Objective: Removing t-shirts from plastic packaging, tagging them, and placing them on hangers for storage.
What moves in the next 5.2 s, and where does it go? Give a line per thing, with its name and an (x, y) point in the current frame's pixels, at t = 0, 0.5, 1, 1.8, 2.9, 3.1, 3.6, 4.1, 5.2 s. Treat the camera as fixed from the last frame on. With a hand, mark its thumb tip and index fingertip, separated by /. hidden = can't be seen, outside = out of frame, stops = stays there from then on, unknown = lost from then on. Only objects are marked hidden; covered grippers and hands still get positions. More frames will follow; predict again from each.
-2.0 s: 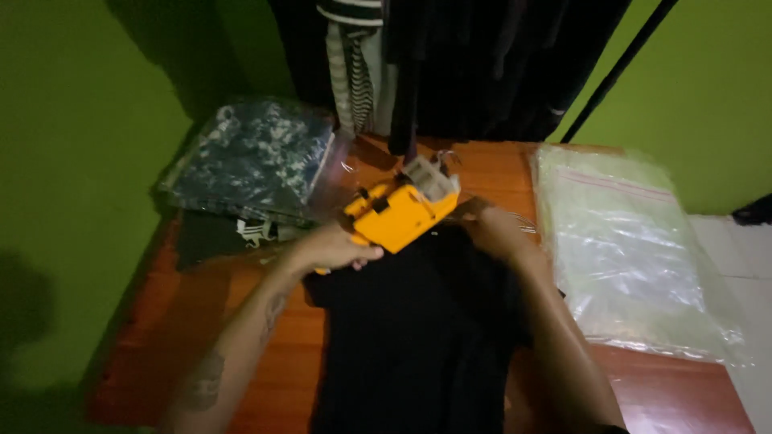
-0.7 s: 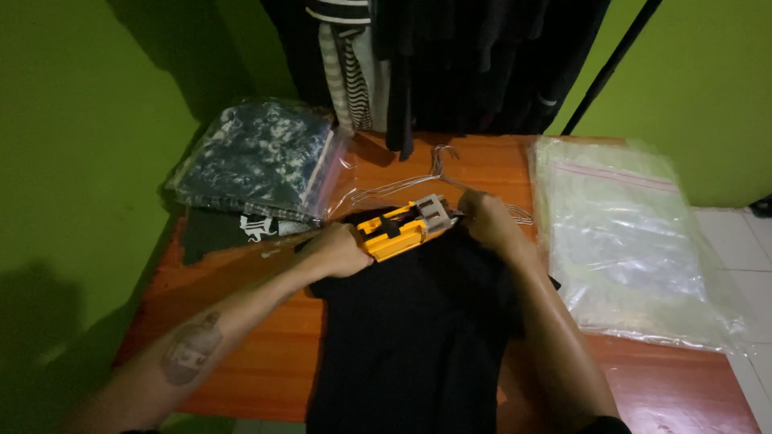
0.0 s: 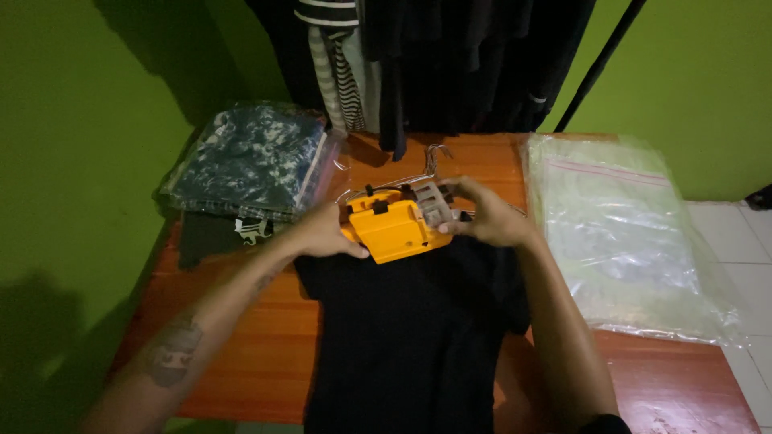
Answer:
yellow price label gun: (398, 224) (401, 202) (474, 238) (645, 367) (622, 365) stops
left hand: (361, 254)/(363, 227) (353, 210)/(359, 186) (426, 242)/(404, 218) (592, 358)/(568, 342) (407, 232)/(404, 220) (405, 219)/(401, 212) (392, 194)/(387, 182) stops
right hand: (442, 235)/(438, 185) (452, 212)/(461, 180) (531, 248)/(533, 193) (655, 364)/(644, 315) (476, 200)/(478, 193) (463, 189)/(463, 185) (463, 185)/(454, 174) (445, 174)/(442, 169) (456, 174)/(454, 170)

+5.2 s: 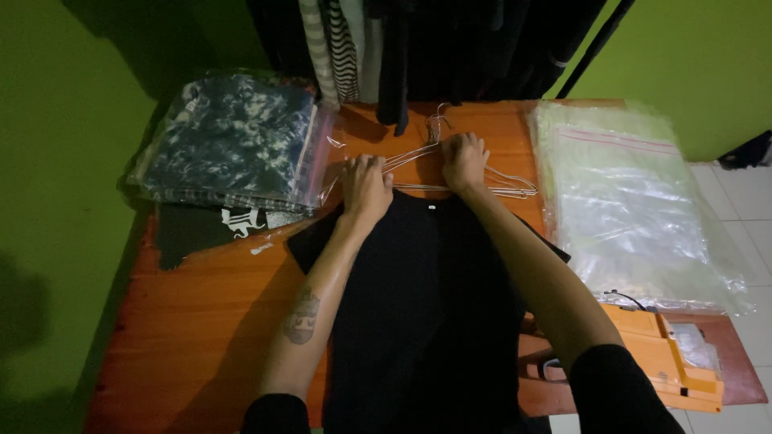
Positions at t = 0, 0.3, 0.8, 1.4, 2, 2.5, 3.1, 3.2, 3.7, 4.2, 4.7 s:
wire hanger: (434, 162) (437, 161) (436, 159) (463, 147) (422, 171) (389, 162) (370, 160) (372, 162) (396, 168) (463, 189) (479, 191)
left hand: (390, 175)/(382, 161) (383, 168)/(383, 165) (381, 162)/(386, 157) (408, 156)/(411, 153) (421, 146)/(424, 146) (397, 126)/(396, 135) (383, 124)/(376, 129) (386, 126)/(381, 133) (407, 133)/(401, 138) (470, 171)/(470, 163) (355, 149)/(364, 110)
right hand: (451, 150)/(448, 145) (445, 141)/(448, 140) (446, 143)/(448, 141) (476, 124)/(478, 121) (456, 163)/(451, 151) (485, 181)/(482, 167) (483, 203)/(490, 195) (485, 204)/(492, 193) (483, 216)/(480, 199) (473, 202)/(469, 187) (500, 188)/(490, 169)

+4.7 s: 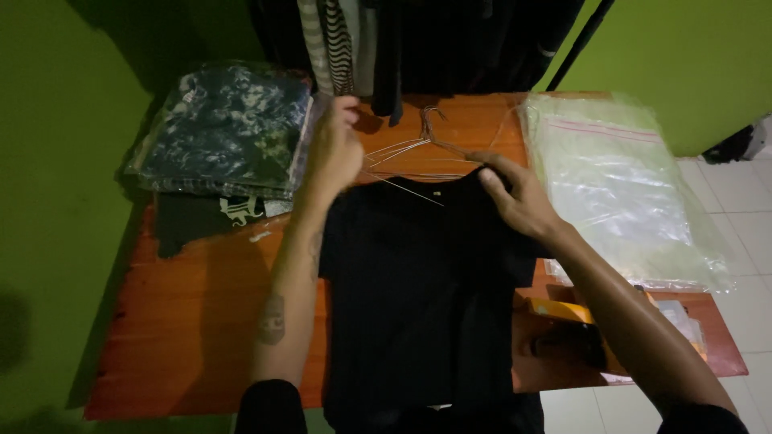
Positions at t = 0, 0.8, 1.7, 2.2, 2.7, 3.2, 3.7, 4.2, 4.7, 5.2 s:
wire hanger: (464, 178) (478, 178) (487, 177) (483, 178) (428, 159) (438, 161) (442, 153) (445, 151) (428, 158) (419, 147)
left hand: (344, 139)/(352, 102) (398, 170)/(403, 171) (375, 155)/(384, 150) (432, 193)/(448, 158) (376, 157)/(385, 145) (385, 160)/(395, 149) (355, 178)/(359, 164) (379, 164)/(383, 153) (360, 162)/(371, 155) (351, 155)/(360, 144)
right hand: (484, 174)/(475, 156) (507, 159)/(506, 161) (515, 160)/(507, 160) (485, 158)/(481, 164) (482, 172)/(492, 158) (491, 172)/(489, 149) (503, 162)/(506, 162) (502, 160)/(505, 159) (518, 173)/(512, 168) (524, 184)/(524, 171)

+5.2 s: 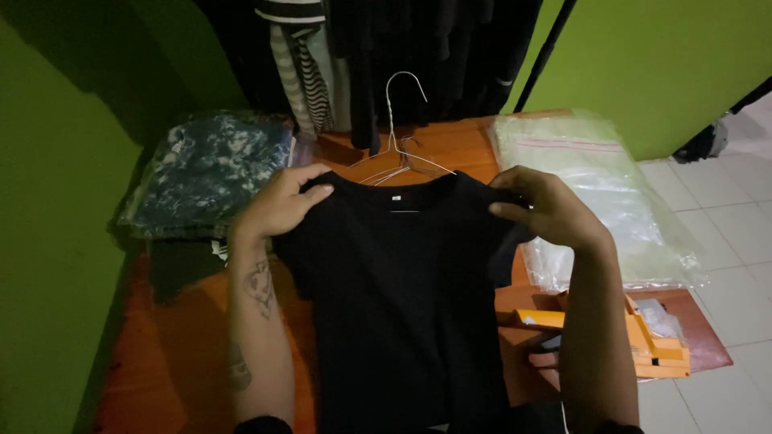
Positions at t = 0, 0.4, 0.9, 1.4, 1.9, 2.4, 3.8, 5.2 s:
wire hanger: (396, 176) (393, 177) (394, 181) (395, 181) (391, 180) (393, 179) (400, 173) (416, 154)
left hand: (332, 188)/(340, 177) (330, 191)/(339, 183) (328, 192)/(334, 177) (328, 193)/(336, 182) (325, 191)/(336, 185) (326, 191)/(334, 185) (337, 189)/(340, 170) (297, 196)/(290, 189)
right hand: (497, 203)/(495, 191) (491, 197)/(486, 190) (485, 208)/(480, 193) (480, 205)/(475, 190) (479, 214)/(474, 196) (478, 215)/(473, 197) (490, 189)/(489, 181) (515, 177)/(514, 167)

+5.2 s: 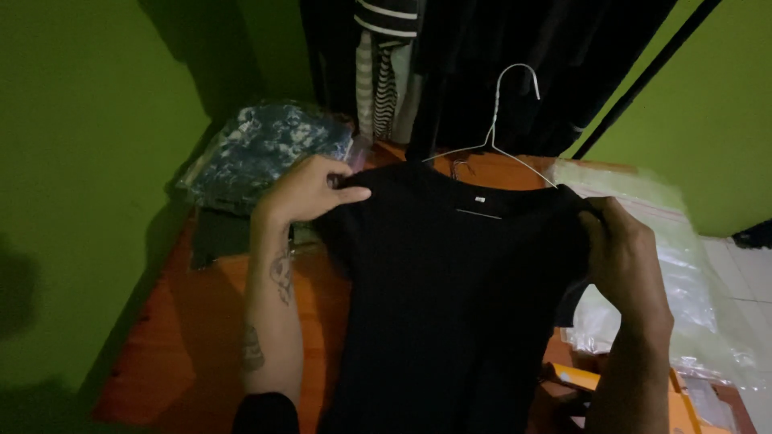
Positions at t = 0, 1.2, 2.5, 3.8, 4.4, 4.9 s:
black t-shirt: (449, 307) (471, 238) outside outside outside outside
wire hanger: (485, 176) (492, 187) outside outside outside outside
left hand: (359, 194)/(352, 185) (413, 154)/(409, 155) outside outside outside outside
right hand: (584, 218)/(584, 207) (577, 225)/(574, 217) outside outside outside outside

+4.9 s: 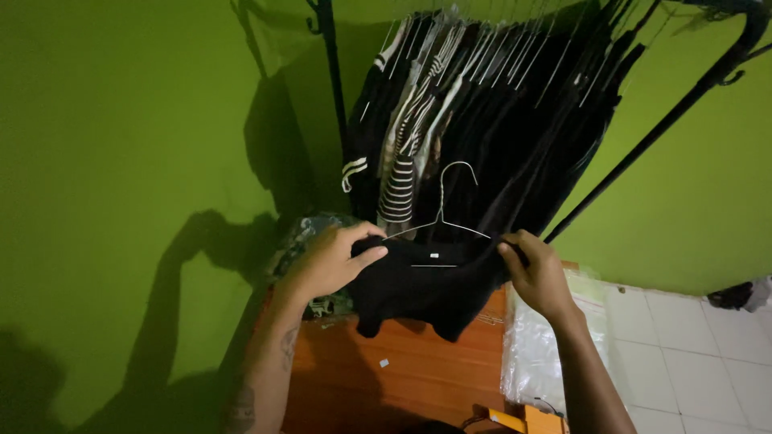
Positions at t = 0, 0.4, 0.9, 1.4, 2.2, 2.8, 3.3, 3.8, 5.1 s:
black t-shirt: (425, 289) (426, 290) (409, 291) (414, 300) (373, 307) (337, 299) (322, 293) (320, 290) (322, 245)
wire hanger: (438, 241) (436, 239) (422, 242) (420, 249) (369, 250) (326, 244) (318, 236) (311, 238) (288, 183)
bunch of striped and light-coloured shirts: (408, 130) (408, 130) (408, 130) (408, 130) (408, 130) (408, 130) (412, 131) (409, 131) (432, 142)
left hand: (386, 252)/(387, 240) (374, 254)/(369, 235) (387, 239)/(391, 236) (385, 247)/(390, 243) (332, 272)/(338, 275) (293, 268)/(305, 271) (290, 264)/(300, 265) (286, 265)/(294, 262) (267, 216)/(275, 209)
right hand: (502, 247)/(503, 241) (502, 241)/(504, 237) (485, 248)/(488, 243) (484, 250)/(484, 251) (451, 227)/(440, 212) (418, 194)/(405, 180) (431, 157)/(408, 123) (430, 162)/(400, 123) (446, 169)/(429, 143)

